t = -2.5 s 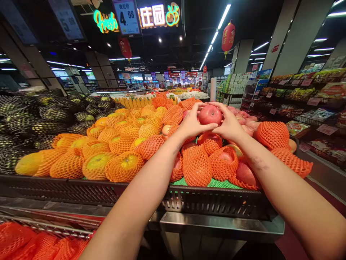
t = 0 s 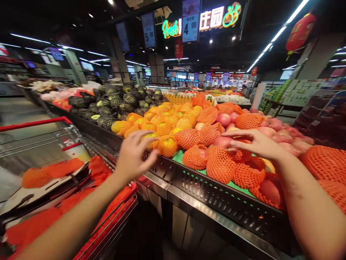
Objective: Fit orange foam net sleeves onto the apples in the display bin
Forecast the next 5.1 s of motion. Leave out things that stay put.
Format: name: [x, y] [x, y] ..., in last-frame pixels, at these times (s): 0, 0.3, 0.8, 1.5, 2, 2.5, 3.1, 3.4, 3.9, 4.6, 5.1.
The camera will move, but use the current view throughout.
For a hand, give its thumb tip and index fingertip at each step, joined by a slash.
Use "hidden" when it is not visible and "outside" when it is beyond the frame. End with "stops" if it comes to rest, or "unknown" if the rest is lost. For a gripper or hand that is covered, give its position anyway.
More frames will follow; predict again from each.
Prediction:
red apple: [223, 144] [223, 144] [223, 144] [227, 144] [253, 119] [228, 138] [224, 143] stops
orange foam net sleeve: hidden hidden hidden [125, 93] [228, 117] [219, 102] [236, 117] [236, 120] [242, 124] [248, 123] [243, 127]
left hand: [155, 152]/[158, 142] [102, 184]/[86, 189] unknown
right hand: [228, 142]/[221, 136] [229, 141]/[223, 137] [227, 147]/[223, 136] [232, 153]/[219, 136] [239, 127]/[258, 117] [225, 148]/[228, 134] [223, 154]/[223, 133] [248, 116]/[246, 117] [240, 126]/[249, 124] [255, 121]/[269, 126] [241, 134]/[245, 125]

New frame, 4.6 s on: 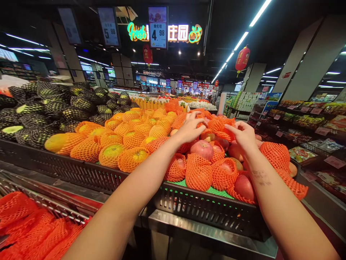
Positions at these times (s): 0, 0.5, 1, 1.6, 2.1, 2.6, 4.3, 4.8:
red apple: [202, 151] [202, 151] [202, 151] [202, 151] [202, 151] [202, 151] hidden [209, 135]
orange foam net sleeve: [219, 127] [216, 131] [216, 126] [215, 130] [217, 128] [220, 137] [206, 146] [212, 133]
left hand: [203, 127]/[207, 128] [209, 132]/[207, 134] [202, 125]/[198, 125] [211, 131]/[208, 128] [205, 111]/[205, 113] [209, 112]/[211, 118] unknown
right hand: [224, 126]/[235, 129] [214, 138]/[217, 130] [220, 129]/[226, 126] [217, 132]/[223, 128] [232, 114]/[216, 122] [221, 130]/[212, 129] [212, 144]/[213, 148] [214, 129]/[220, 134]

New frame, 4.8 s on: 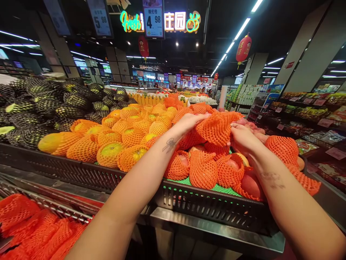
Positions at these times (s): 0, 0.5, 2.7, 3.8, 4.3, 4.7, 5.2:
red apple: [214, 130] [218, 127] [219, 122] [229, 117] [241, 118] [242, 121] [227, 124]
orange foam net sleeve: [217, 128] [222, 122] [219, 120] [226, 117] [238, 116] [239, 118] [226, 123]
orange foam net sleeve: [201, 108] [201, 108] [201, 108] [201, 108] [201, 108] [205, 104] [233, 95]
left hand: [212, 114]/[203, 123] [218, 108]/[220, 124] [210, 109]/[205, 118] [223, 122]/[221, 109] [216, 121]/[209, 133] [208, 116]/[202, 108] [217, 137]/[229, 106]
right hand: [218, 124]/[224, 129] [222, 125]/[227, 128] [214, 132]/[223, 114] unknown

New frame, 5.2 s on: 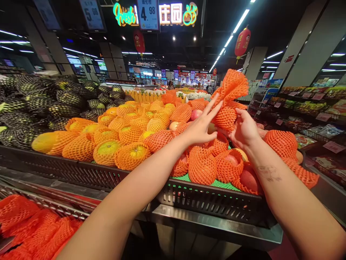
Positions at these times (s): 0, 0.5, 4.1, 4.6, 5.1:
red apple: [225, 118] [212, 115] hidden hidden hidden
orange foam net sleeve: [225, 118] [212, 113] [208, 126] hidden hidden
orange foam net sleeve: [232, 87] [206, 91] [214, 89] [228, 94] hidden
red apple: hidden hidden [224, 120] [218, 124] [212, 136]
left hand: [216, 133]/[228, 100] [219, 127]/[204, 97] [212, 116]/[207, 92] [224, 137]/[220, 99] unknown
right hand: [232, 108]/[220, 107] [238, 97]/[212, 106] [224, 114]/[222, 113] unknown

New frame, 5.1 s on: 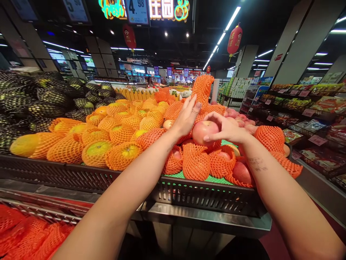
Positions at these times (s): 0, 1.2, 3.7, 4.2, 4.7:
orange foam net sleeve: hidden [218, 100] [203, 134] [203, 133] [203, 139]
red apple: [205, 133] [203, 138] hidden hidden [204, 140]
right hand: [203, 139]/[205, 123] [223, 103]/[216, 104] [219, 137]/[216, 137] [216, 124]/[209, 119] [208, 131]/[209, 127]

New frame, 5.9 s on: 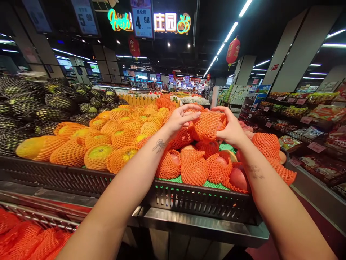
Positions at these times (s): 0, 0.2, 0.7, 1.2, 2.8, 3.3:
orange foam net sleeve: [209, 125] [214, 121] [212, 119] [210, 118] [205, 119] [198, 117]
red apple: [210, 126] [215, 123] [214, 121] [214, 122] [205, 121] [198, 119]
left hand: [203, 114]/[200, 110] [206, 122]/[205, 110] [203, 117]/[204, 114] [209, 117]/[207, 118] [210, 126]/[201, 110] [210, 122]/[197, 111]
right hand: [212, 133]/[213, 111] [208, 129]/[219, 107] [212, 126]/[220, 106] [209, 131]/[213, 104] [231, 105]/[226, 103] [199, 140]/[204, 103]

